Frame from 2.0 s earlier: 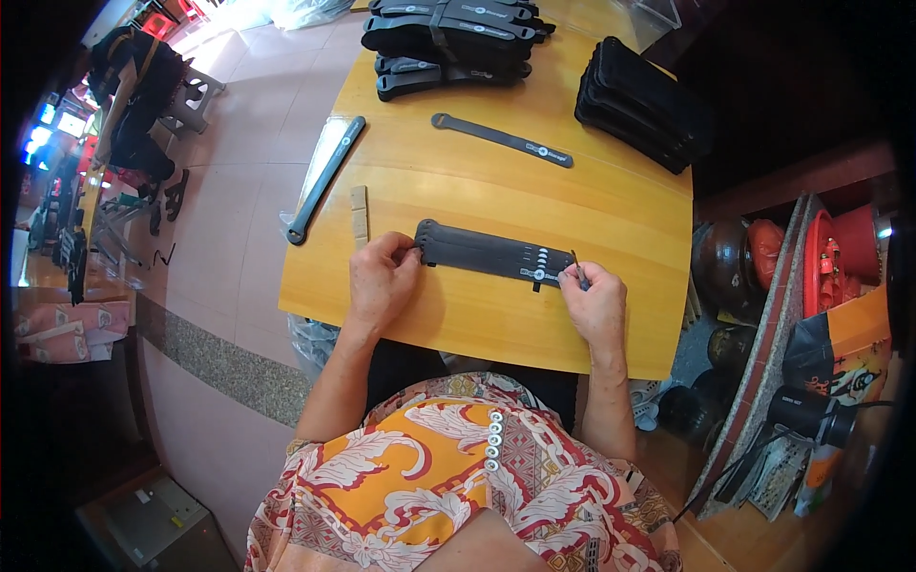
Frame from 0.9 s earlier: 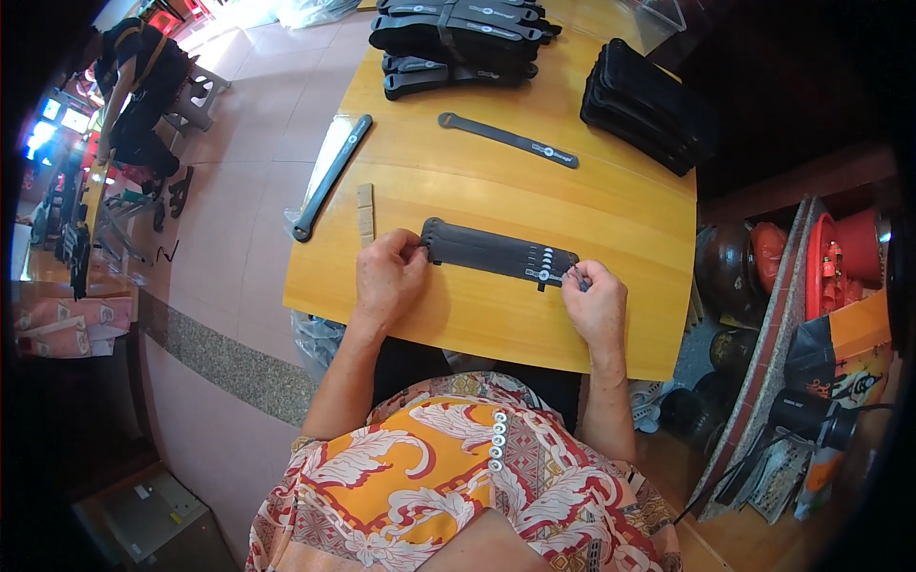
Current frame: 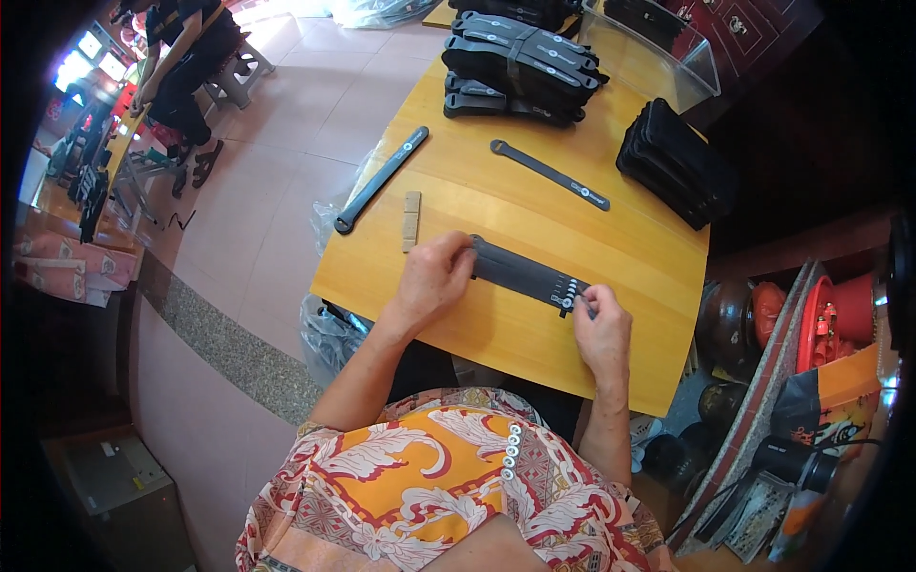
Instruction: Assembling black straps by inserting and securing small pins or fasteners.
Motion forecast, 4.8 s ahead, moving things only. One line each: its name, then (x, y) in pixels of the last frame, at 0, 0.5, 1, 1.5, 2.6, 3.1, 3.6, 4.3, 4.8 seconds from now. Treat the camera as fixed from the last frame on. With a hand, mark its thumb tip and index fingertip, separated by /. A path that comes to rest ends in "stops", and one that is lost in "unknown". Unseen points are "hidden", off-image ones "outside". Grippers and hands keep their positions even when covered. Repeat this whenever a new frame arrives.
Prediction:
thin metal pick tool: (588, 307) (577, 207) (565, 245) (588, 352) (608, 319) (605, 313) (599, 315) stops
black strap with white logo: (551, 173) (548, 172) (535, 229) (511, 309) (523, 295) stops
left hand: (471, 254)/(467, 246) (471, 262)/(469, 255) (459, 275)/(456, 253) (448, 301)/(450, 286) (456, 276)/(459, 265) (455, 267)/(449, 260) stops
right hand: (580, 300)/(590, 300) (572, 213)/(579, 216) (572, 245)/(569, 243) (576, 350)/(580, 342) (590, 319)/(590, 314) (588, 313)/(591, 313) stops

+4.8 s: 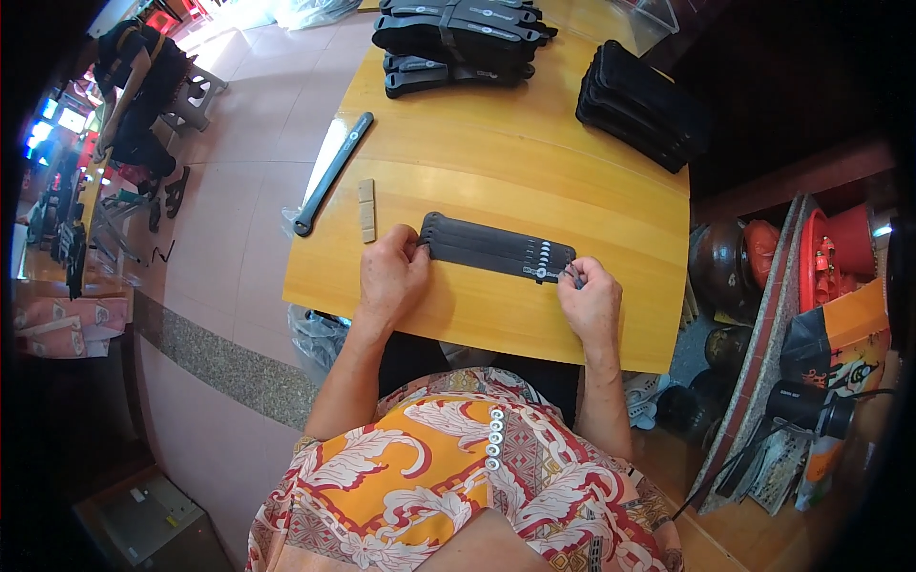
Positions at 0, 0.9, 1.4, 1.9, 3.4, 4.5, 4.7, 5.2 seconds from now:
thin metal pick tool: (575, 276) (579, 278) (575, 280) (572, 279) (450, 206) (427, 214) (463, 199) (548, 348)
left hand: (422, 248)/(415, 245) (423, 246)/(417, 241) (422, 246)/(417, 241) (424, 252)/(420, 239) (433, 257)/(431, 251) (600, 480)/(612, 479) (550, 423)/(544, 412) (454, 337)/(446, 332)
right hand: (566, 275)/(572, 271) (566, 277)/(572, 268) (567, 279)/(572, 270) (566, 279)/(572, 268) (451, 226)/(476, 220) (425, 234)/(448, 226) (460, 229)/(478, 236) (523, 384)/(519, 345)

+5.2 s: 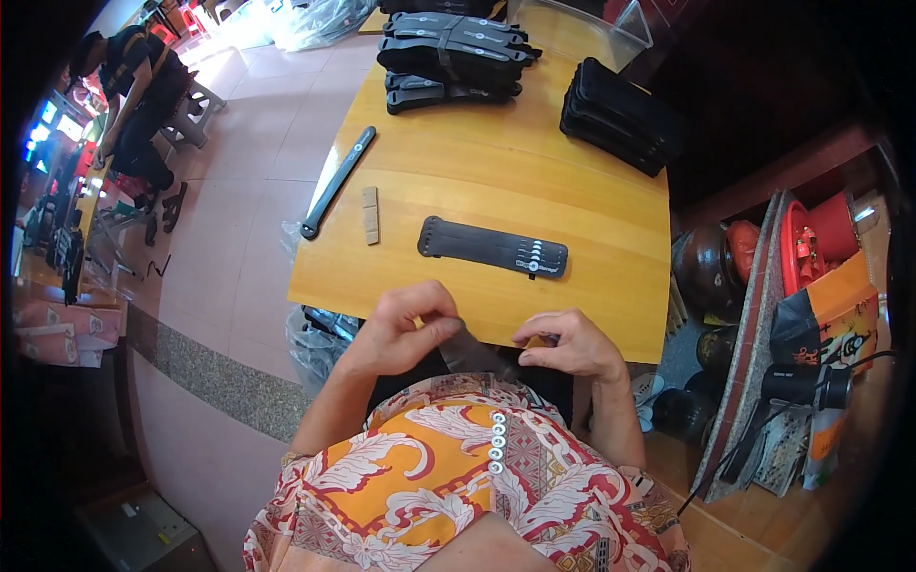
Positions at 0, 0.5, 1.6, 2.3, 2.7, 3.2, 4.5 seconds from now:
thin metal pick tool: (544, 340) (544, 332) (586, 270) (579, 271) (578, 269) (578, 271) (570, 272)
black strap with white logo: (479, 352) (472, 313) (489, 261) stops
left hand: (456, 326)/(449, 322) (408, 297)/(405, 293) (418, 251)/(415, 249) stops
right hand: (522, 374)/(516, 340) (524, 346)/(525, 334) (561, 275)/(561, 271) stops

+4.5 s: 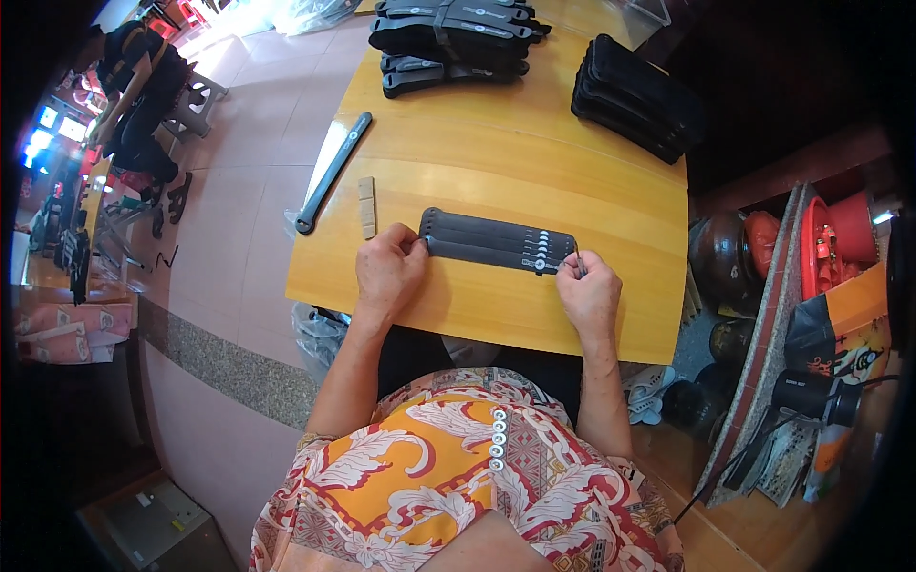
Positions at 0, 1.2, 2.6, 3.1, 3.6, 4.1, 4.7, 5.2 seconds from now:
thin metal pick tool: (580, 265) (591, 246) (473, 268) (451, 303) stops
black strap with white logo: (334, 170) (334, 162) (429, 204) (434, 212) (440, 215) stops
left hand: (420, 240)/(413, 240) (332, 197)/(324, 188) (408, 228)/(434, 211) (411, 237)/(442, 226) (419, 241)/(444, 228) (427, 243)/(445, 227) stops
right hand: (568, 265)/(570, 264) (572, 242)/(565, 231) (479, 285)/(473, 252) (464, 319)/(453, 291) (466, 313)/(457, 290) (465, 316)/(459, 296) stops

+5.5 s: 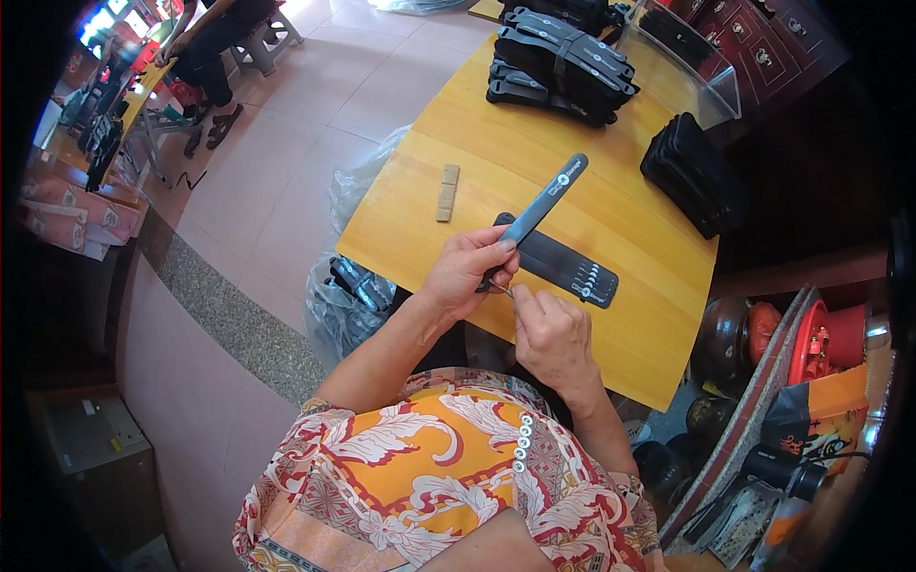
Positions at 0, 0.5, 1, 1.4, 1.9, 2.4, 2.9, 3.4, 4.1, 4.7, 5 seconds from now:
thin metal pick tool: (502, 289) (509, 296) (516, 297) (513, 295) (518, 299) (516, 297) (526, 285) (542, 301) (534, 294) stops
black strap with white logo: (532, 217) (540, 224) (542, 219) (541, 219) (549, 229) (555, 233) (538, 212) (566, 224) (554, 214) (547, 216) (563, 241)
left hand: (512, 243)/(528, 235) (520, 251)/(530, 241) (525, 249)/(535, 233) (527, 251)/(534, 233) (521, 244)/(540, 249) (531, 247)/(542, 260) (527, 228)/(532, 244) (556, 236)/(553, 256) (544, 231)/(549, 245) (540, 234)/(548, 245) (538, 237)/(547, 248)
right hand: (522, 309)/(521, 295) (526, 313)/(525, 304) (526, 316)/(522, 303) (523, 304)/(523, 305) (532, 314)/(530, 309) (531, 318)/(523, 310) (536, 305)/(530, 289) (543, 306)/(538, 294) (534, 316)/(537, 306) (529, 327)/(536, 306) (535, 328)/(540, 310)

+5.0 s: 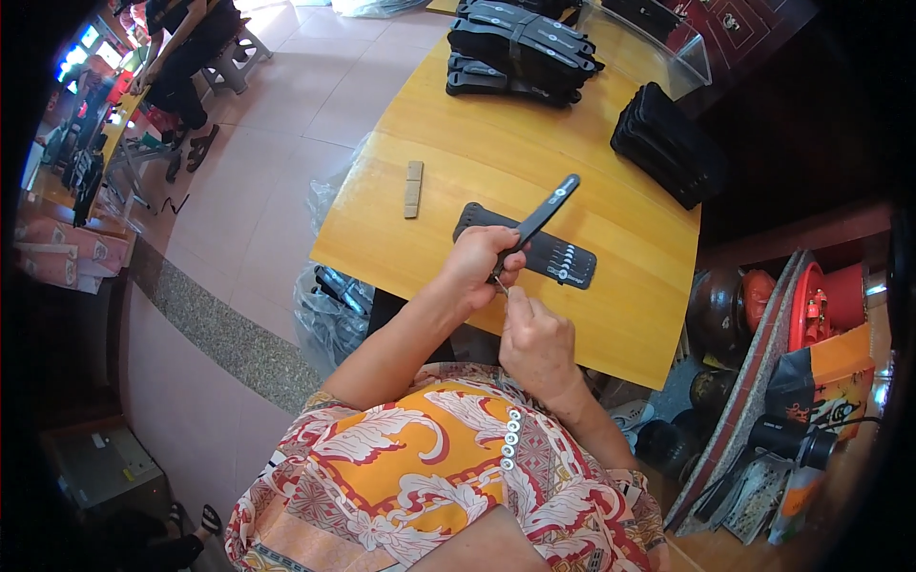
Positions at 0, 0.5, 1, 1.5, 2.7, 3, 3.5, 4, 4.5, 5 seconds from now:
thin metal pick tool: (502, 286) (501, 285) (517, 290) (506, 286) (527, 191) (495, 186) (521, 148) (481, 184) (548, 162) (586, 151)
black strap with white logo: (532, 225) (510, 191) (532, 225) (529, 244) (506, 204) (488, 196) (503, 186) (495, 202) (521, 213) (443, 202)
black strap with white logo: hidden hidden hidden hidden hidden hidden (508, 168) (505, 206) (665, 205) (640, 207)
left hand: (507, 223)/(518, 233) (504, 214)/(513, 224) (498, 213)/(529, 239) (505, 223)/(528, 256) (499, 205)/(510, 194) (497, 201)/(503, 207) (467, 191)/(483, 202) (477, 196)/(496, 195) (442, 218)/(462, 223) (362, 226)/(361, 208)
right hand: (512, 316)/(515, 297) (505, 314)/(508, 295) (523, 300)/(523, 271) (521, 291)/(507, 260) (543, 209)/(522, 192) (512, 208)/(490, 191) (528, 177)/(525, 152) (489, 221)/(503, 185) (707, 196)/(701, 208) (593, 158)/(595, 160)

